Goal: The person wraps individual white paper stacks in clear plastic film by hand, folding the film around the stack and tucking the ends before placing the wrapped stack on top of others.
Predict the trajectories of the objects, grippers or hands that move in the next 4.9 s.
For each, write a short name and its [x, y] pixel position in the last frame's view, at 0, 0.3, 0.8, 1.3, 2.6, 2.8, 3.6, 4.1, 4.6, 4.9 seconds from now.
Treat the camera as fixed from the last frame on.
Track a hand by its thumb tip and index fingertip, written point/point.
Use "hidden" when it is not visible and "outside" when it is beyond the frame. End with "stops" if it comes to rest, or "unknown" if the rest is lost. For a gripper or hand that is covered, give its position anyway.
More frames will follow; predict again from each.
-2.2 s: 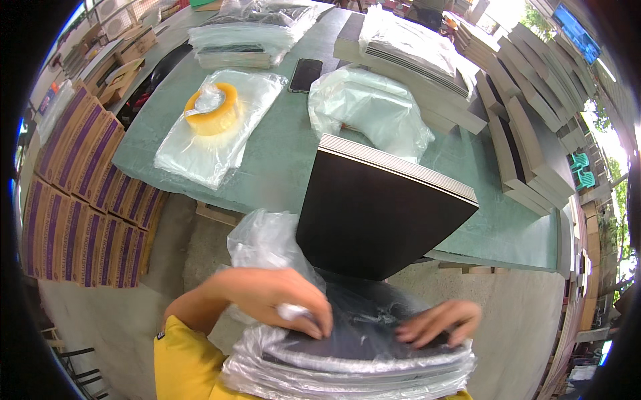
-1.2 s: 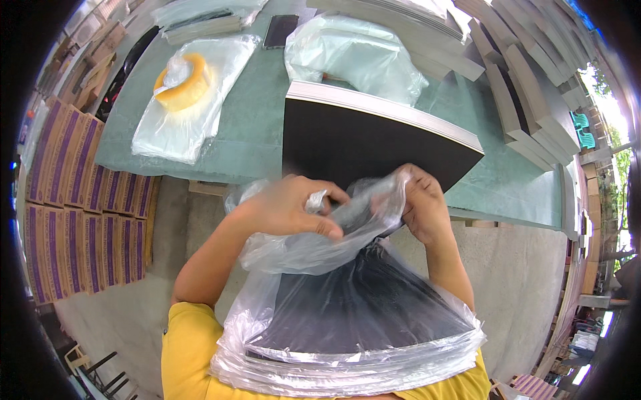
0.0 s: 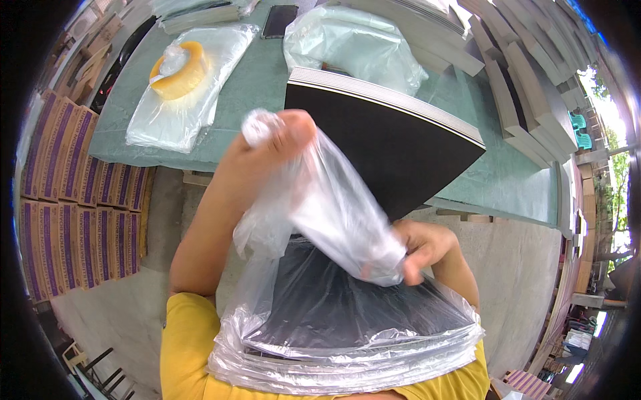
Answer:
black and white board: [381, 150] [381, 150] [381, 150] [381, 150] [344, 260] [340, 289] [351, 312] stops
bunch of clear plastic bags: [268, 205] [235, 209] [211, 205] [209, 197] [242, 203] [238, 211] [228, 221] [249, 190] [256, 192] [262, 203]
clear plastic bag: [340, 215] [325, 234] [358, 216] [364, 216] [344, 267] [340, 292] [351, 312] stops
left hand: [313, 158]/[322, 142] [243, 235]/[272, 234] [256, 251]/[267, 238] [267, 248]/[263, 245] [266, 222]/[272, 218] [284, 219]/[282, 217] [265, 282]/[282, 268] [379, 191]/[373, 177] [338, 196]/[336, 176] [254, 156]/[262, 166]
right hand: [427, 250]/[394, 254] [390, 290]/[402, 275] [410, 245]/[416, 233] [459, 206]/[454, 174] [387, 238]/[383, 233] [381, 234]/[381, 224] [448, 294]/[403, 287] [336, 227]/[335, 223] [358, 236]/[357, 222] [371, 227]/[366, 218]

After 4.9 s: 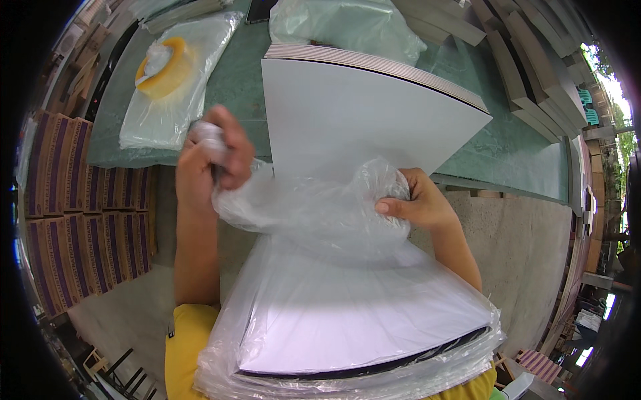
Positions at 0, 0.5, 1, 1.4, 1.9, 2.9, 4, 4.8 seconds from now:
bunch of clear plastic bags: [250, 195] [267, 196] [225, 194] [257, 203] [241, 199] [205, 183] [226, 187] [228, 187]
clear plastic bag: [335, 208] [356, 212] [341, 207] [350, 212] [344, 203] [371, 193] [381, 201] [338, 119]
left hand: [237, 146]/[247, 155] [367, 213]/[364, 184] [217, 189]/[217, 176] [337, 224]/[309, 220] [322, 201]/[300, 197] [363, 246]/[352, 221] [301, 252]/[299, 245] [211, 99]/[215, 53]
right hand: [374, 211]/[368, 201] [361, 199]/[373, 195] [381, 203]/[380, 207] [425, 150]/[402, 167] [376, 194]/[379, 205] [389, 204]/[394, 178] [429, 202]/[423, 179] [481, 166]/[482, 117]

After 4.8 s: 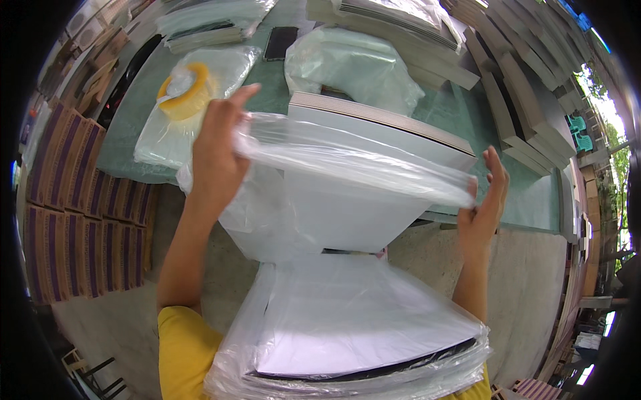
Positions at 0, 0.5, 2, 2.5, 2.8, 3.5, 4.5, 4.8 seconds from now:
black and white board: [363, 185] [359, 282] [362, 314] stops
bunch of clear plastic bags: [250, 210] [224, 226] [313, 239] [306, 217] [286, 221] [274, 224] [255, 228] [281, 236]
clear plastic bag: [353, 162] [355, 266] [362, 314] stops
clear plastic bag: hidden hidden [355, 239] [329, 223] [319, 232] [325, 197] [361, 209] [361, 206]
left hand: [243, 129]/[253, 90] [248, 245]/[270, 225] [338, 179]/[337, 182] [302, 170]/[306, 165] [285, 194]/[296, 186] [307, 197]/[295, 201] [277, 192]/[274, 198] [360, 222]/[346, 222]
right hand: [470, 205]/[471, 162] [452, 259]/[445, 243] [367, 246]/[360, 229] [377, 276]/[367, 241] [355, 271]/[323, 231] [370, 212]/[372, 229] [413, 194]/[396, 207] [423, 172]/[415, 212]

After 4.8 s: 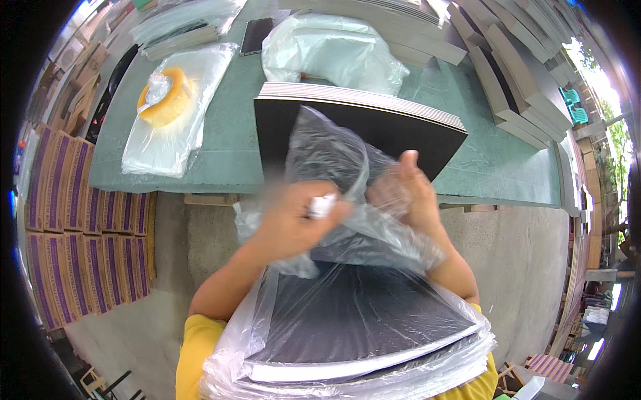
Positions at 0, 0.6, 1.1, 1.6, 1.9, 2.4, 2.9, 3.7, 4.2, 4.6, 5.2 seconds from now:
black and white board: [356, 150] [356, 150] [356, 150] [356, 150] [356, 150] [356, 150] [339, 250] [347, 295] stops
bunch of clear plastic bags: [265, 235] [257, 191] [255, 195] [202, 172] [212, 177] [253, 175] [226, 201] [233, 245] [335, 205] [324, 218] [320, 210]
clear plastic bag: [346, 195] [386, 178] [364, 263] [330, 212] [346, 220] [374, 163] [354, 249] [347, 297] stops
left hand: [346, 212]/[331, 213] [346, 246]/[346, 221] [271, 208]/[280, 192] [247, 229]/[256, 212] [257, 250]/[246, 247] [238, 130]/[246, 88] [182, 231]/[189, 224] [207, 289]/[217, 280] [354, 214]/[355, 204] [299, 170]/[291, 170] [269, 180]/[267, 175]
right hand: [407, 153]/[403, 196] [396, 200]/[398, 173] [391, 249]/[368, 263] [383, 253]/[379, 239] [430, 202]/[433, 184] [460, 185]/[467, 139] [459, 243]/[451, 224] [445, 270]/[413, 274] [326, 254]/[318, 233] [357, 240]/[356, 230] [371, 200]/[370, 206]

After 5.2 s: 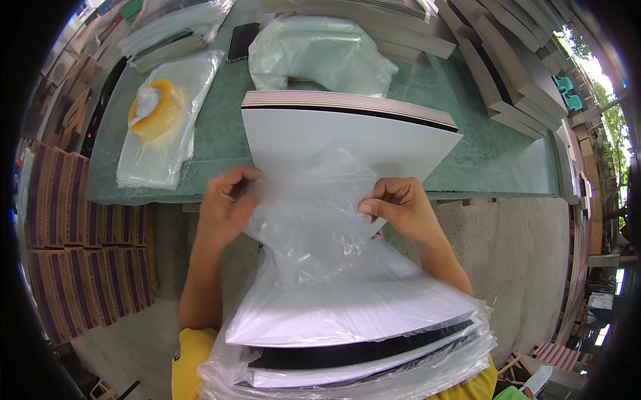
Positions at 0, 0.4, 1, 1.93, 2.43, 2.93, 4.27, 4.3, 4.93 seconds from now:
black and white board: [346, 155] [346, 155] [346, 155] [346, 155] [346, 155] [346, 155] [349, 227] [352, 230] [341, 288]
bunch of clear plastic bags: [312, 215] [315, 223] [312, 222] [348, 201] [378, 234] [331, 249] [342, 211] [349, 216] [341, 288]
left hand: [260, 187]/[258, 183] [295, 203]/[295, 188] [296, 207]/[292, 200] [355, 211]/[340, 200] [325, 238]/[336, 227] [274, 227]/[275, 218] [230, 214]/[242, 168] [233, 222]/[249, 174] [238, 268]/[250, 265]
right hand: [364, 202]/[364, 207] [353, 203]/[346, 197] [329, 199]/[341, 213] [372, 189]/[373, 148] [399, 270]/[372, 254] [412, 311]/[408, 301] [468, 218]/[467, 214] [461, 221]/[458, 217] [442, 235]/[429, 229]

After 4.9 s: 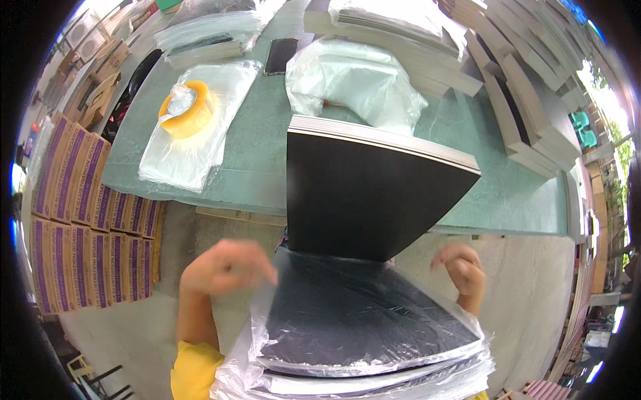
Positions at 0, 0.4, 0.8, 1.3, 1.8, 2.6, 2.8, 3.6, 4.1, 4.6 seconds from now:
black and white board: [356, 312] [345, 322] stops
bunch of clear plastic bags: [356, 312] [345, 322] stops
clear plastic bag: hidden hidden hidden [362, 72] outside [260, 208] [271, 237] [363, 229] [340, 230] [336, 215]
left hand: [255, 283]/[267, 281] [287, 272]/[293, 265] [305, 109]/[307, 98] [370, 78]/[377, 69] [276, 8]/outside [278, 243]/[287, 225] [271, 240]/[279, 224] [312, 208]/[318, 219] [287, 202]/[279, 189] [371, 253]/[360, 253]
right hand: [456, 268]/[444, 261] [360, 289]/[347, 282] [352, 273]/[346, 270] [357, 271]/[350, 270] [356, 269]/[351, 268] [356, 270]/[351, 265] [355, 271]/[349, 266] [412, 239]/[395, 228] [396, 250]/[392, 253] [397, 228]/[390, 240]

